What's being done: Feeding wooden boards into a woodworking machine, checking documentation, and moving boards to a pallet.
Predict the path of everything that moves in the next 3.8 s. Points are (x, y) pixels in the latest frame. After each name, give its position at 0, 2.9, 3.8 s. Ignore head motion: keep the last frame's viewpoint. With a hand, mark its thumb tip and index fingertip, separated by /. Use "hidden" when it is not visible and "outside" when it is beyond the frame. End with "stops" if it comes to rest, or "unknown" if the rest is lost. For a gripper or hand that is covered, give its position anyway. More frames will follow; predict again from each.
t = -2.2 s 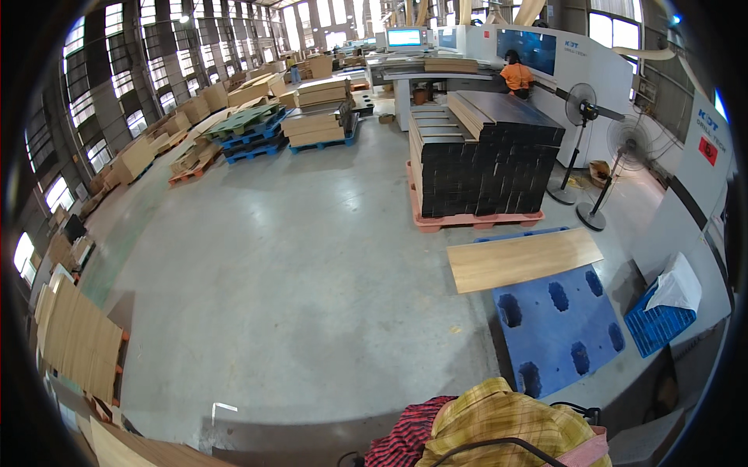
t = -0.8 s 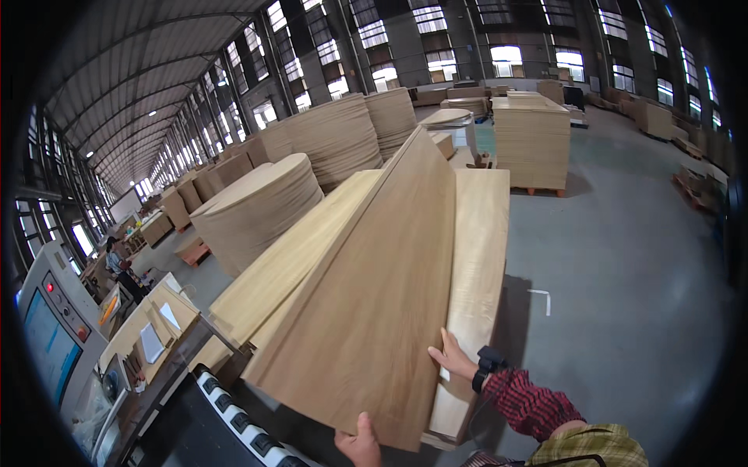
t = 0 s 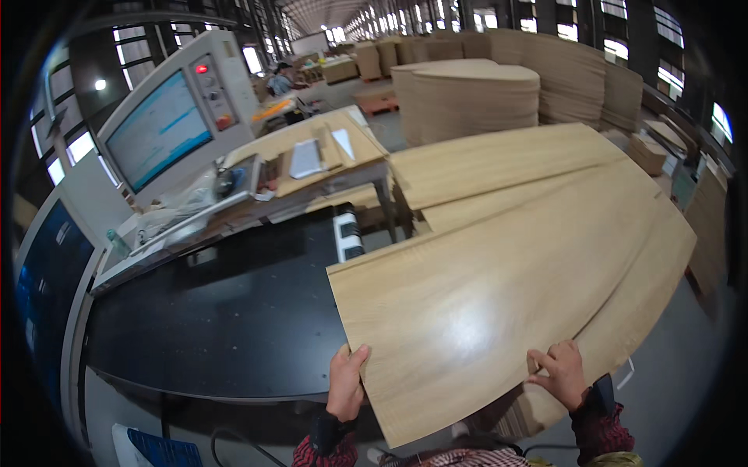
long light wooden board: (491, 298) (107, 359) (105, 359)
left hand: (366, 349)/(368, 341) (202, 459)/(207, 460) outside
right hand: (528, 385)/(536, 356) (131, 351)/(132, 342) (130, 347)/(129, 340)

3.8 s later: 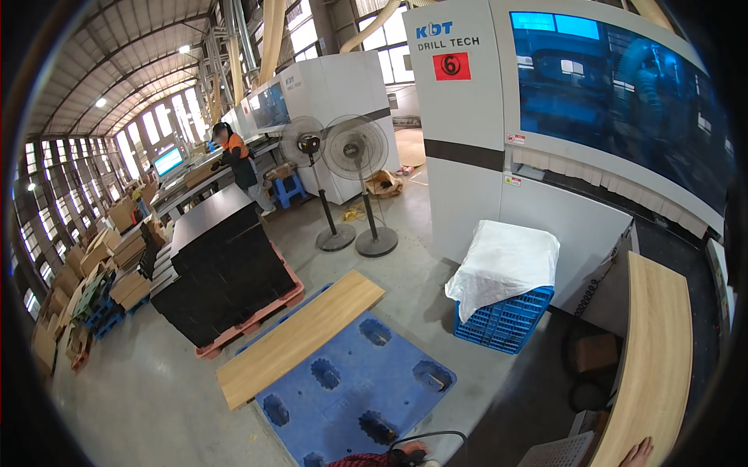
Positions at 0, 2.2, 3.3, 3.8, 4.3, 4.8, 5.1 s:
long light wooden board: (652, 362) (644, 386) hidden hidden hidden hidden hidden
left hand: (421, 453)/(421, 450) (438, 429)/(437, 418) (608, 421)/(624, 430) outside outside outside outside
right hand: (638, 444)/(648, 438) (632, 445)/(643, 435) outside (420, 435)/(415, 429) (439, 422)/(437, 416) (434, 414)/(432, 409) (425, 419)/(422, 414)

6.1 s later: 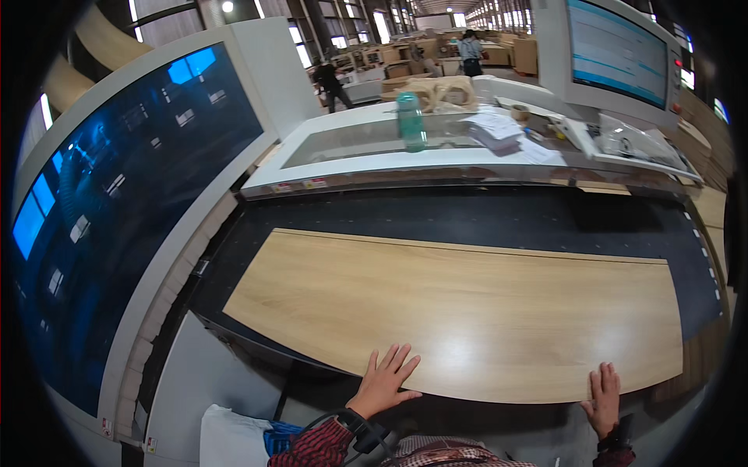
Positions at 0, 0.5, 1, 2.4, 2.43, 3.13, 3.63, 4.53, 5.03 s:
long light wooden board: (467, 318) (411, 259) (402, 240) (378, 237) (378, 237) (376, 236) (383, 243) (401, 225) (592, 235)
left hand: (420, 393)/(417, 357) (365, 319)/(356, 291) unknown
right hand: (581, 409)/(594, 376) (543, 337)/(546, 310) (496, 292)/(498, 269) (462, 281)/(471, 262) (463, 281)/(472, 261) (463, 284)/(473, 263) (466, 286)/(474, 263) (458, 280)/(471, 269) (510, 436)/(513, 428)

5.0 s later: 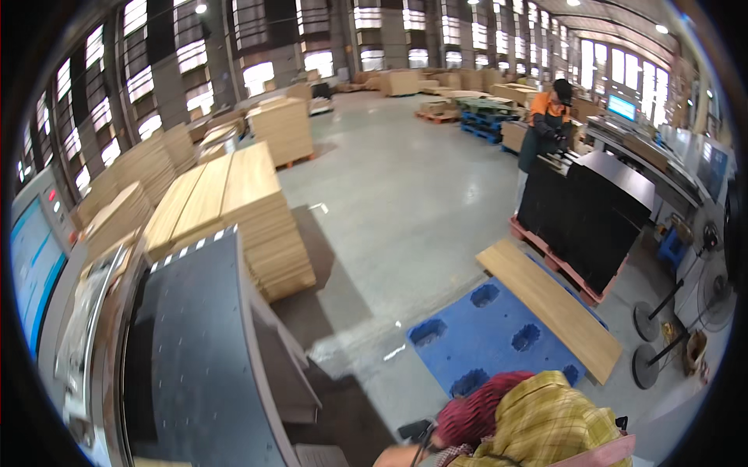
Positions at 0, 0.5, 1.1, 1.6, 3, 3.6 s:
left hand: outside (376, 298)/(374, 296) (339, 245)/(345, 248) (424, 195)/(426, 198) (481, 171)/(482, 176) (488, 161)/(488, 166)
right hand: outside (380, 268)/(382, 266) (435, 257)/(433, 265) (422, 194)/(423, 192) (513, 175)/(510, 177) (512, 176)/(509, 179)

